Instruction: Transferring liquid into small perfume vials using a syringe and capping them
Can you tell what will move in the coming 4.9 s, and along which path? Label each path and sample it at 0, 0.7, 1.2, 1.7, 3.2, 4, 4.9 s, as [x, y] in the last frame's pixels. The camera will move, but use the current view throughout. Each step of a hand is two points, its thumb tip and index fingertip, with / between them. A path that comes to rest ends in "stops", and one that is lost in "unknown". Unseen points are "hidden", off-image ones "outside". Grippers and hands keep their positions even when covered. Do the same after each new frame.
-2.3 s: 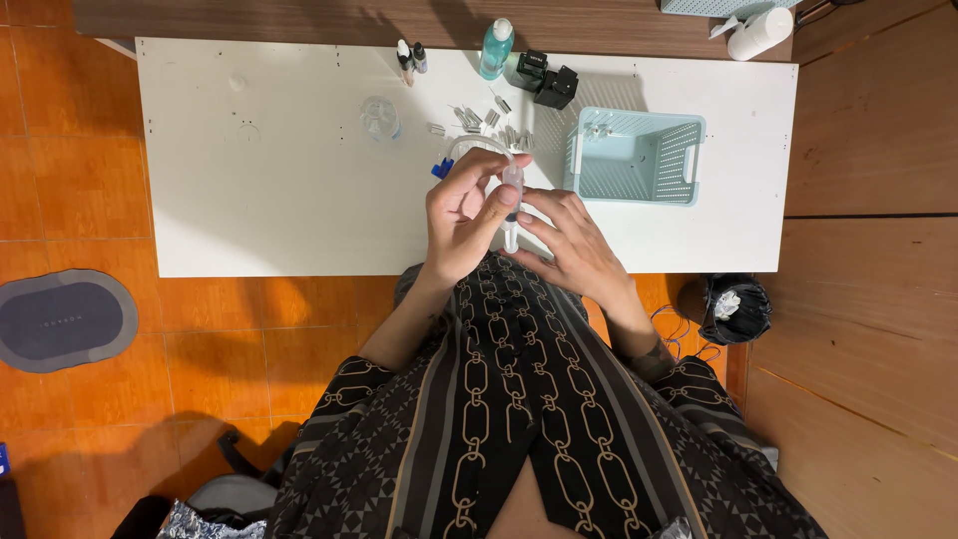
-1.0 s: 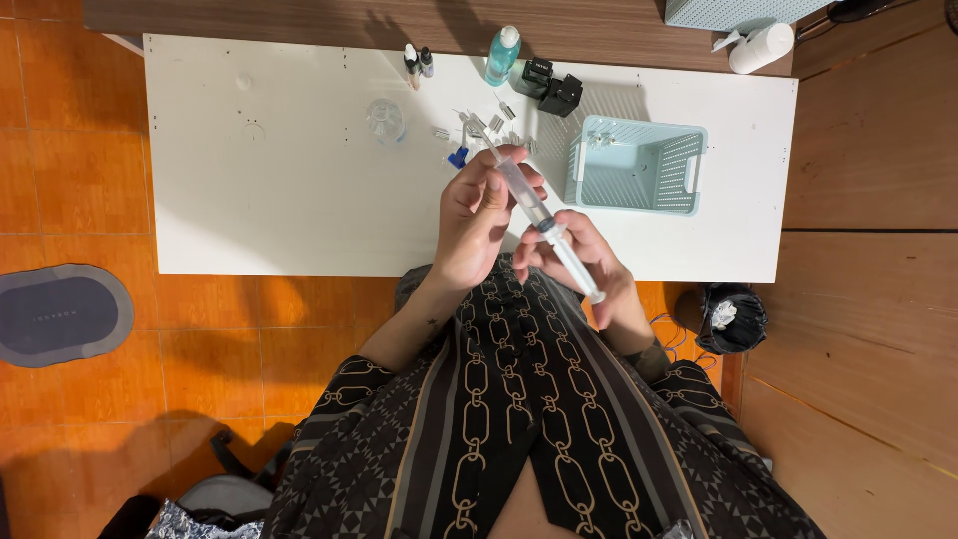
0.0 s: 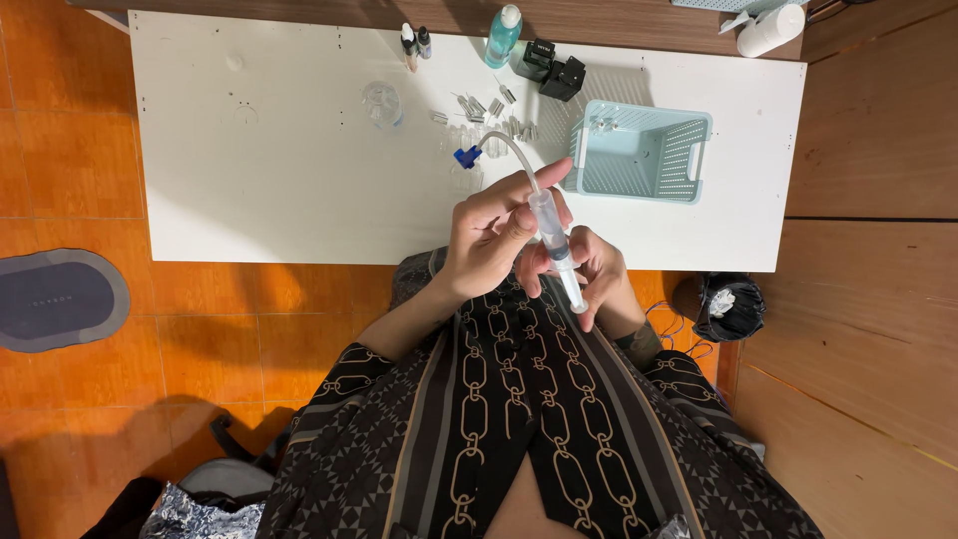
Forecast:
clear plastic syringe: [555, 246] [553, 243] [555, 234] [580, 182] [558, 211] [558, 229] [525, 199]
clear tube with blue adapter: [491, 136] [496, 136] [501, 141] [511, 130] hidden hidden [441, 148]
left hand: [531, 209]/[560, 166] [539, 208]/[569, 172] [542, 215]/[559, 186] [514, 196]/[512, 159] [529, 177]/[536, 177] [522, 175]/[536, 194] [441, 78]/[459, 86]
right hand: [586, 333]/[582, 253] [561, 307]/[574, 251] [562, 296]/[569, 244] [572, 202]/[575, 171] [554, 229]/[555, 199] [568, 246]/[552, 223] [518, 200]/[522, 187]

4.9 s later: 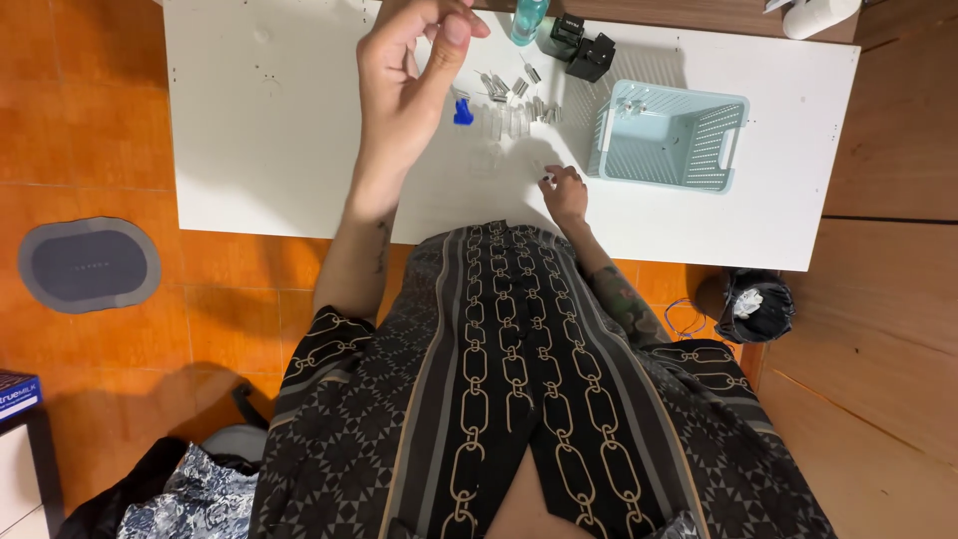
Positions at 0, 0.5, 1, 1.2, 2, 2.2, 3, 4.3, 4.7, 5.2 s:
clear tube with blue adapter: [461, 105] [507, 130] [513, 116] [508, 126] [485, 137] [483, 145] [502, 140] hidden [469, 175] [451, 180]
left hand: [463, 23]/[483, 38] [469, 10]/[481, 26] [482, 5]/[497, 31] [482, 4]/[500, 33] [464, 24]/[486, 47] [465, 36]/[479, 63] [463, 45]/[488, 74] [448, 158]/[459, 154] [455, 196]/[459, 194] [462, 176]/[450, 161]
right hand: [542, 180]/[547, 168] [481, 151]/[479, 90] [471, 157]/[461, 140] [478, 159]/[463, 136] [496, 142]/[478, 148] [492, 151]/[471, 131] [498, 142]/[482, 140] [531, 192]/[552, 179] [529, 197]/[545, 189] [544, 191]/[553, 189]

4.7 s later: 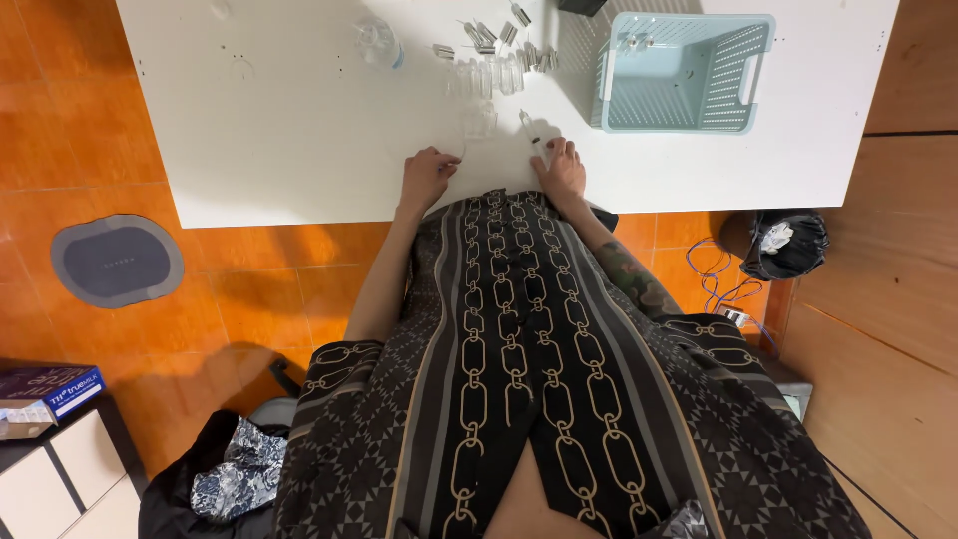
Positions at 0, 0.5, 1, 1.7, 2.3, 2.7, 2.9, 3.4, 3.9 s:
clear plastic syringe: [536, 141] [548, 140] [558, 135] [602, 134] [646, 123] [647, 132] [652, 127] [612, 140] [593, 154]
clear tube with blue adapter: [460, 151] [441, 160] [420, 170] stops
left hand: [453, 167]/[457, 164] [458, 145]/[443, 129] [499, 126]/[480, 112] [515, 113]/[500, 107] [526, 107]/[508, 85] [522, 107]/[508, 85] [520, 109]/[503, 88] [515, 117]/[501, 99] [514, 117]/[496, 96]
right hand: [532, 158]/[549, 148] [547, 152]/[557, 148] [557, 153]/[568, 143] [629, 149]/[614, 138] [630, 224]/[650, 156] [572, 219]/[629, 143] [569, 212]/[630, 142] [558, 230]/[597, 162] [563, 266]/[593, 179]

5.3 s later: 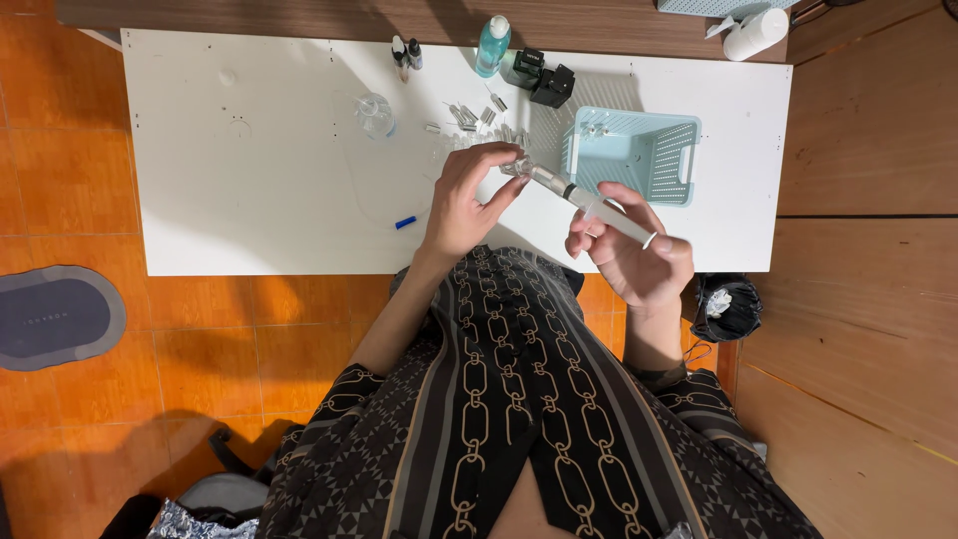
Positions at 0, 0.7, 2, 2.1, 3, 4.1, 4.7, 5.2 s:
clear plastic syringe: [587, 201] [605, 187] [622, 177] [622, 175] [620, 172] stops
right hand: [660, 249]/[602, 188] [696, 214]/[610, 164] [733, 177]/[625, 152] [732, 175]/[623, 152] [725, 173]/[624, 152] [720, 175]/[626, 156] stops

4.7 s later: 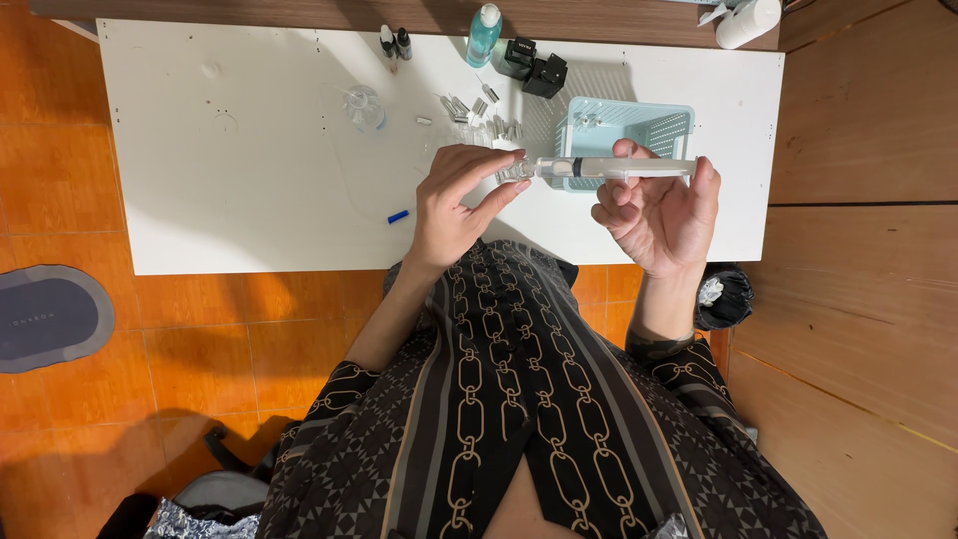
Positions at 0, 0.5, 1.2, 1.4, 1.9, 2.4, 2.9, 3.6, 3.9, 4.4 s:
right hand: [709, 168]/[619, 147] [711, 167]/[620, 147] [706, 168]/[621, 149] [704, 167]/[622, 149] [702, 169]/[625, 150] [698, 172]/[627, 152] [694, 175]/[626, 153] [689, 175]/[625, 153] [686, 177]/[625, 154] [685, 186]/[624, 162]

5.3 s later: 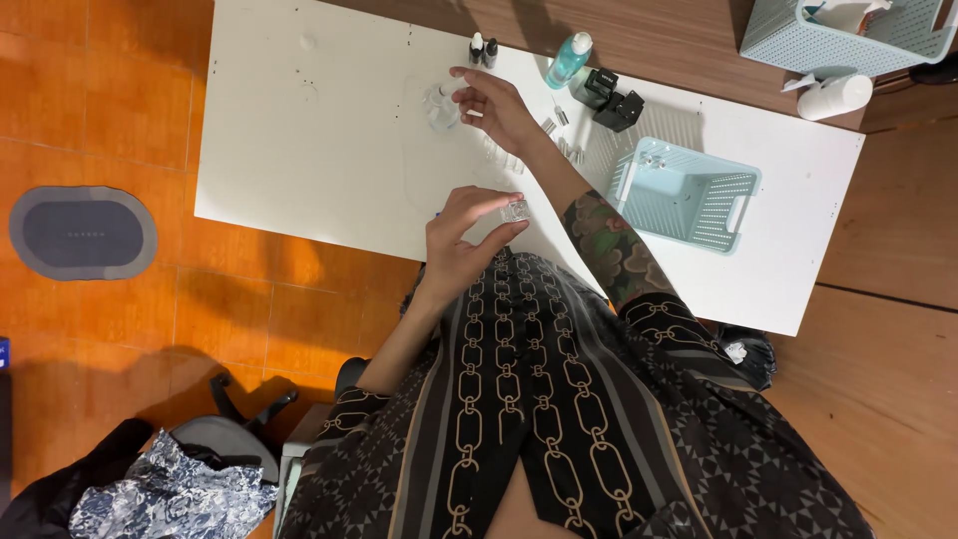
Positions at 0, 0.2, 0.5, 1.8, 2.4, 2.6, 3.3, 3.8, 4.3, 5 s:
small clear glass perfume vial: [513, 211] [514, 209] [514, 207] [497, 180] [519, 172] [535, 172] [579, 188] [590, 206] [588, 210] [597, 211]
silver spray cap with dip tube: hidden hidden hidden hidden [575, 161] [588, 162] [665, 185] [632, 210] [623, 220] [634, 221]
left hand: [523, 223]/[517, 201] [523, 221]/[517, 197] [523, 219]/[517, 198] [509, 191]/[494, 167] [527, 190]/[516, 163] [544, 191]/[533, 163] [587, 208]/[585, 173] [591, 223]/[595, 190] [595, 224]/[599, 196] [601, 227]/[606, 196]
right hand: [467, 76]/[451, 73] [461, 80]/[445, 79] [446, 83]/[437, 82] [568, 177]/[570, 161] [576, 169]/[580, 158] [583, 169]/[589, 150] [666, 195]/[677, 163] [635, 215]/[631, 200] [615, 225]/[616, 209] [619, 225]/[614, 204]

